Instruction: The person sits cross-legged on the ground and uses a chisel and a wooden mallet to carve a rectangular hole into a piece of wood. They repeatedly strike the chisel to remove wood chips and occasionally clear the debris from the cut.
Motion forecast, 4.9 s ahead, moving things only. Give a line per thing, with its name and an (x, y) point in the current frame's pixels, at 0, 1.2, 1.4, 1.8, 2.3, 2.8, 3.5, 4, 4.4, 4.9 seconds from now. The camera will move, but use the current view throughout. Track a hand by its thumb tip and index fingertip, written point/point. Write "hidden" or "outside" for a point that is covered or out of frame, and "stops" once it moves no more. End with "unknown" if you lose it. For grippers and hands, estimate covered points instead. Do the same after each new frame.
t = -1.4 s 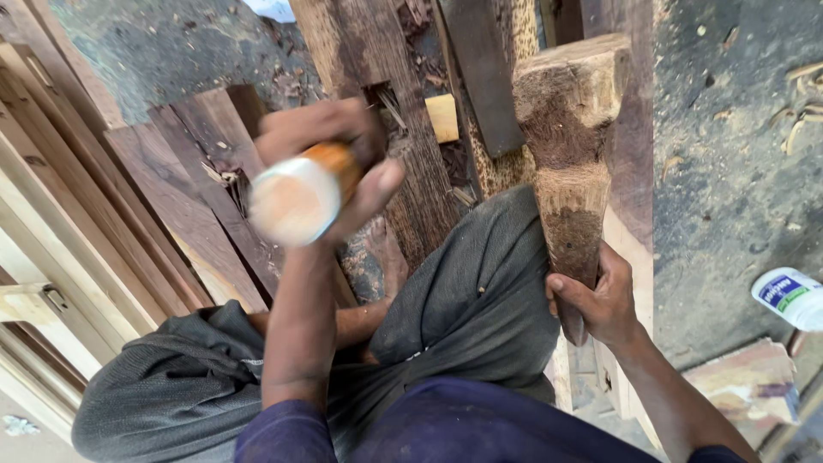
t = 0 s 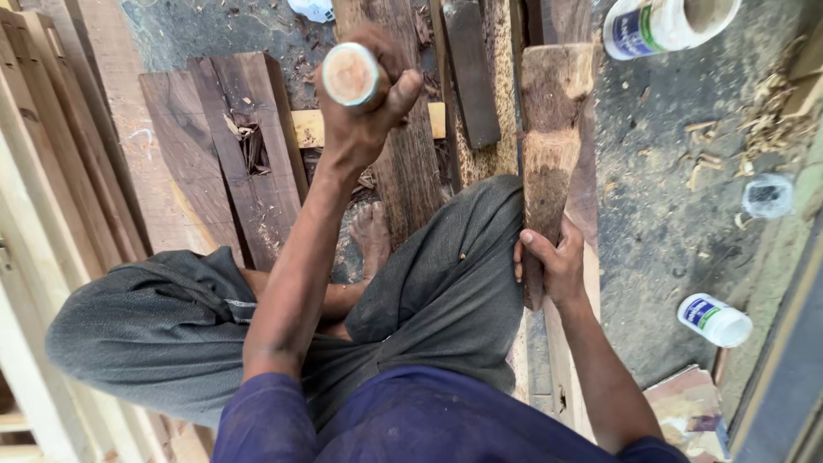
chisel with wooden handle: (356, 80) (354, 65) (345, 50) (378, 22) (409, 85) (424, 90) (442, 75) (454, 64) outside (332, 15)
wooden mallet: (550, 161) (557, 129) (643, 142) (518, 117) (499, 119) (514, 114) (509, 113) (820, 176) (699, 90) outside
left hand: (422, 75)/(401, 71) (417, 72)/(403, 46) (405, 65)/(390, 39) (413, 16)/(408, 23) (458, 53)/(442, 43) (472, 98)/(461, 77) (476, 49)/(469, 43) (493, 66)/(482, 73) outside (401, 21)/(382, 10)
right hand: (526, 229)/(528, 218) (524, 229)/(533, 200) (560, 246)/(614, 183) (545, 250)/(589, 183) (550, 246)/(593, 180) (562, 243)/(603, 177) (543, 235)/(584, 181) (602, 264)/(655, 207) (605, 264)/(683, 192) (687, 285)/(756, 260)

